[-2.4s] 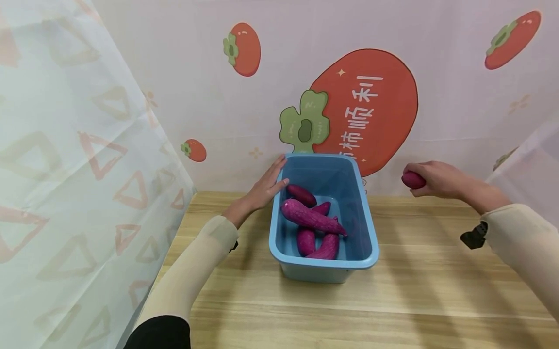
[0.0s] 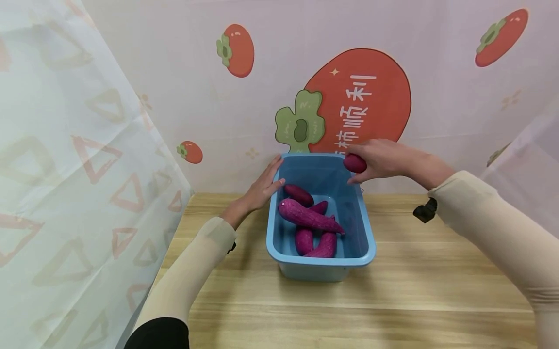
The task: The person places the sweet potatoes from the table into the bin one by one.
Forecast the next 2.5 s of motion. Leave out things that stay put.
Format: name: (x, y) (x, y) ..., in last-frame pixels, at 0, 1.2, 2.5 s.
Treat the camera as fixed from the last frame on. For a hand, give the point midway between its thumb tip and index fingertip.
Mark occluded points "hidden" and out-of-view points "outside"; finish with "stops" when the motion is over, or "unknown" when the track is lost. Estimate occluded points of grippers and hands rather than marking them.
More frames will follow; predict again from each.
small purple sweet potato: (356, 163) (328, 166) (313, 168)
right hand: (349, 172) (323, 177) (308, 177)

